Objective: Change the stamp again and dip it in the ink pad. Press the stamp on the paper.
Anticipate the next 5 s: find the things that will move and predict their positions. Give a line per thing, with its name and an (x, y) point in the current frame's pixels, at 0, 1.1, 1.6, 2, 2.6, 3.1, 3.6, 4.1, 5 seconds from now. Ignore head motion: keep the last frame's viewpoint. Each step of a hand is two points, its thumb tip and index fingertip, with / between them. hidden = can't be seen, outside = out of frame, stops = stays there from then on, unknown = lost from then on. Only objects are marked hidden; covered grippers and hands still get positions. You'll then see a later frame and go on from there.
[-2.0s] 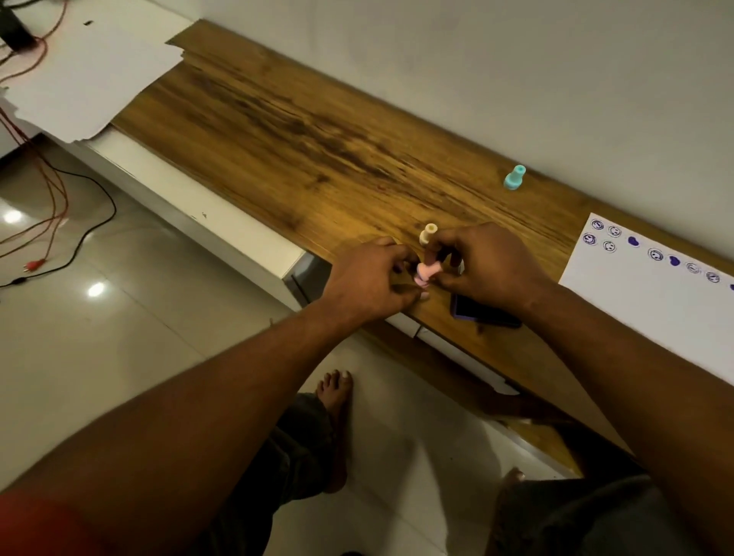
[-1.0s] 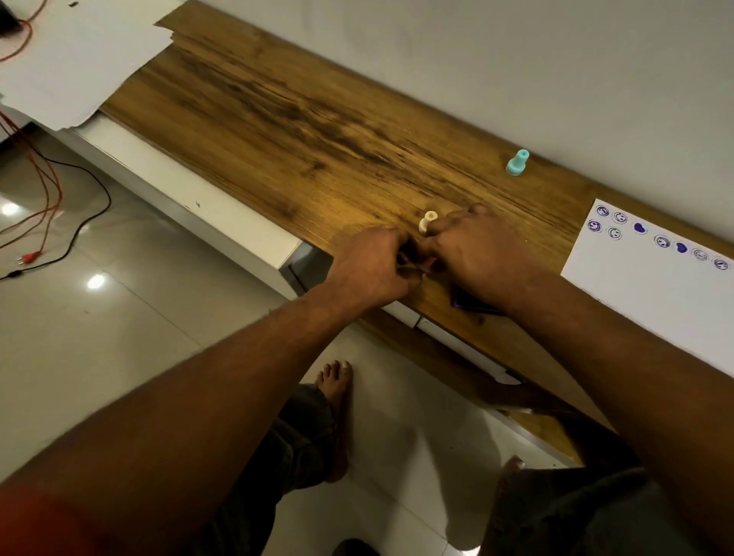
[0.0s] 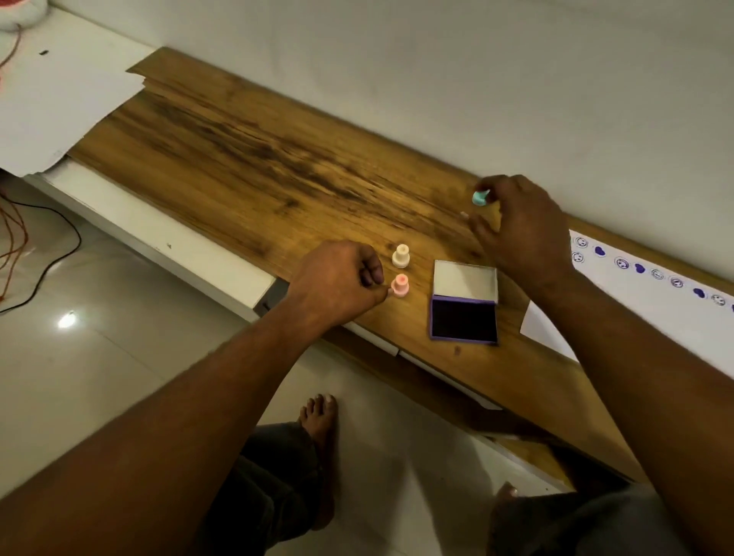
teal stamp: (482, 197) (511, 256) (547, 251) (510, 263) (482, 267) (483, 287) (461, 316) (463, 315) (623, 251)
round teal stamp cap: hidden (497, 255) (526, 243) (438, 258) (367, 286) stops
left hand: (389, 288)/(375, 281) (515, 268)/(483, 245) (537, 241)/(532, 260) (448, 262)/(441, 277) (364, 296)/(359, 270) (414, 330)/(400, 289) (460, 335)/(432, 295) (463, 337)/(430, 301) (611, 352)/(579, 294)
right hand: (464, 212)/(479, 186) (513, 230)/(507, 271) (551, 221)/(546, 266) (511, 243)/(502, 273) (485, 248)/(479, 278) (471, 287)/(476, 285) (452, 321)/(464, 301) (453, 319)/(466, 296) (619, 240)/(629, 265)

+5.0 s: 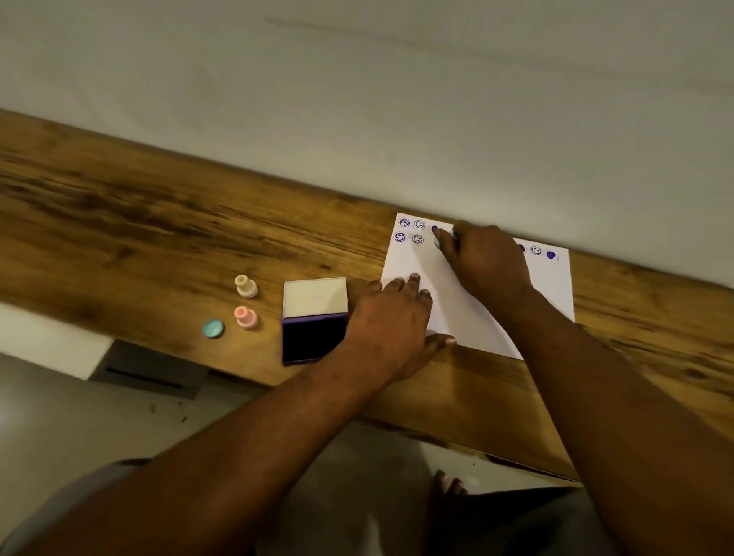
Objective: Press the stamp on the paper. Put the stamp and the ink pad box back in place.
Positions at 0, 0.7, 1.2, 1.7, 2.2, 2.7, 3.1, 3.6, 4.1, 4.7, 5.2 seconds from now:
teal stamp: (445, 238) (441, 210) (431, 235) (516, 225) (465, 221) (356, 225) (213, 314) (205, 322) (209, 320) (213, 322) (204, 326)
left hand: (451, 335)/(425, 284) (449, 337)/(426, 289) (451, 339)/(426, 289) (451, 338)/(426, 288) (452, 344)/(426, 288) (305, 315)/(297, 305) (220, 352)/(207, 309) (218, 341)/(203, 315) (216, 333)/(198, 310) (217, 335)/(199, 308) (307, 430)/(284, 354)
right hand: (441, 228)/(459, 249) (433, 204)/(455, 218) (427, 232)/(445, 238) (540, 215)/(515, 238) (471, 215)/(456, 236) (353, 232)/(364, 222) (211, 324)/(208, 303) (193, 326)/(192, 307) (202, 320)/(197, 307) (204, 320)/(178, 298) (319, 310)/(315, 274)

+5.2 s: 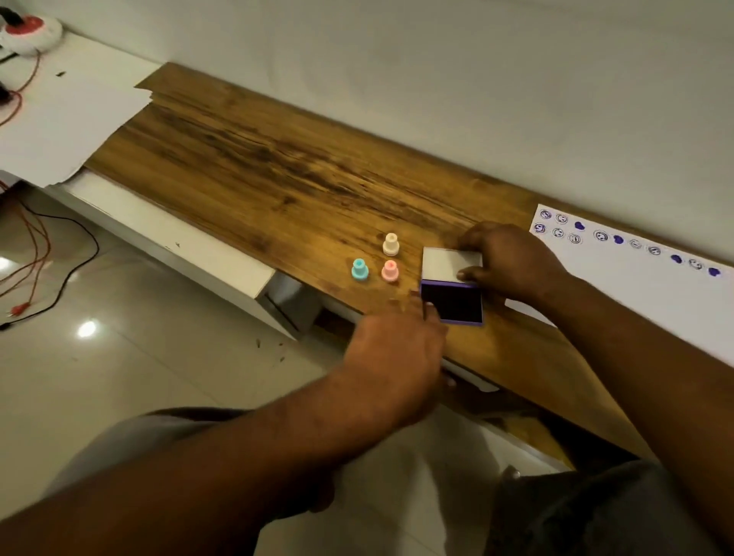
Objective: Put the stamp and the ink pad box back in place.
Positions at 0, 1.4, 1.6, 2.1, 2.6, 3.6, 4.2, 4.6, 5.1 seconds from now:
purple ink pad box with white lid: (452, 285) (449, 300) (450, 300) (449, 303) (448, 302) (462, 267) (477, 208) (479, 205) (481, 201)
left hand: (451, 375)/(431, 307) (473, 417)/(455, 331) (476, 419)/(456, 331) (474, 434)/(445, 333) (472, 434)/(447, 331) (471, 320)/(437, 278) (397, 210)/(366, 196) (391, 214)/(362, 201) (380, 222)/(355, 205)
right hand: (456, 277)/(454, 244) (459, 322)/(438, 284) (459, 320)/(437, 281) (457, 322)/(433, 285) (455, 318)/(426, 284) (445, 271)/(470, 237) (460, 242)/(473, 198) (462, 236)/(487, 187) (462, 217)/(491, 170)

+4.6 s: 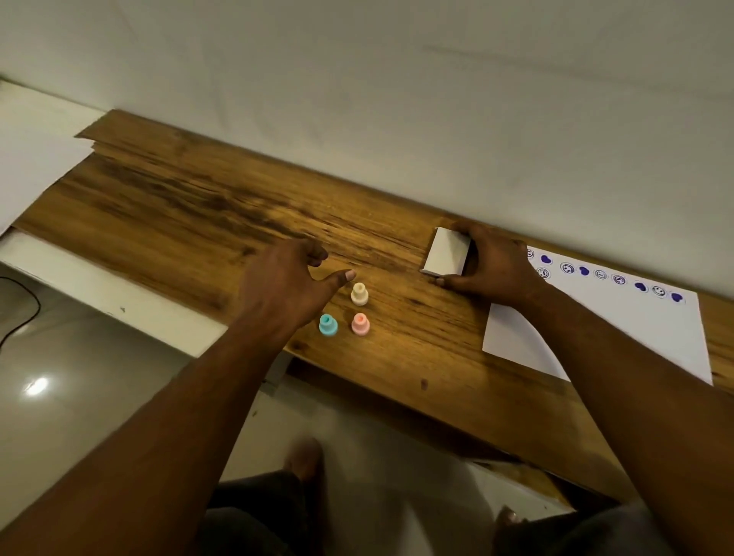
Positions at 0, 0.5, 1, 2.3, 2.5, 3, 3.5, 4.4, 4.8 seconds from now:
pink stamp: (361, 324) (361, 324) (361, 324) (361, 324) (368, 311) (408, 237) stops
teal stamp: (328, 326) (328, 326) (328, 326) (334, 315) (334, 312) (335, 309) (375, 287) (401, 255) (403, 258)
cream stamp: (360, 295) (360, 295) (360, 292) (417, 220) stops
left hand: (357, 266)/(326, 251) (345, 274)/(319, 255) (315, 326)/(325, 294) (336, 335)/(336, 307) (337, 332)/(336, 306) (338, 328)/(336, 302) (379, 303)/(373, 277) (366, 294)/(363, 259) (366, 277)/(363, 253)
right hand: (432, 280)/(453, 227) (431, 263)/(455, 212) (359, 296)/(345, 274) (354, 349)/(349, 313) (364, 319)/(358, 301) (396, 241)/(416, 236) (379, 295)/(376, 264) (396, 257)/(406, 243) (440, 230)/(456, 236)

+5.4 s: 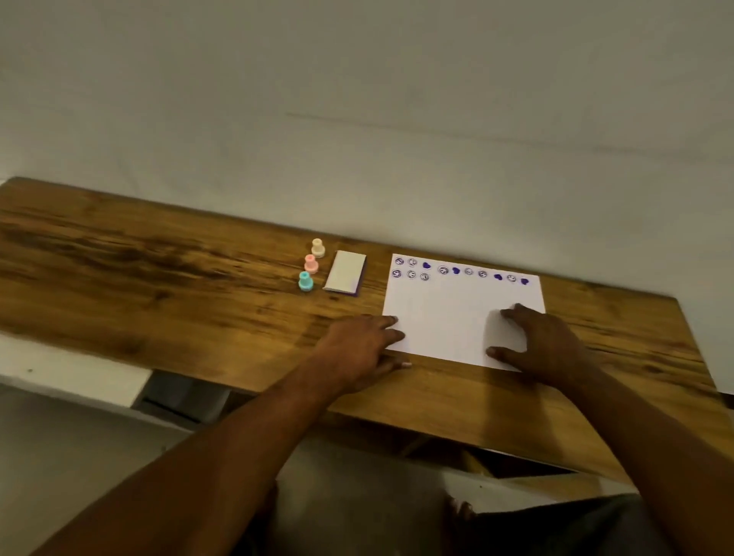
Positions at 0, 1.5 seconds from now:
left hand: (410, 363)/(406, 329) (429, 346)/(411, 320)
right hand: (485, 353)/(504, 314) (494, 319)/(508, 301)

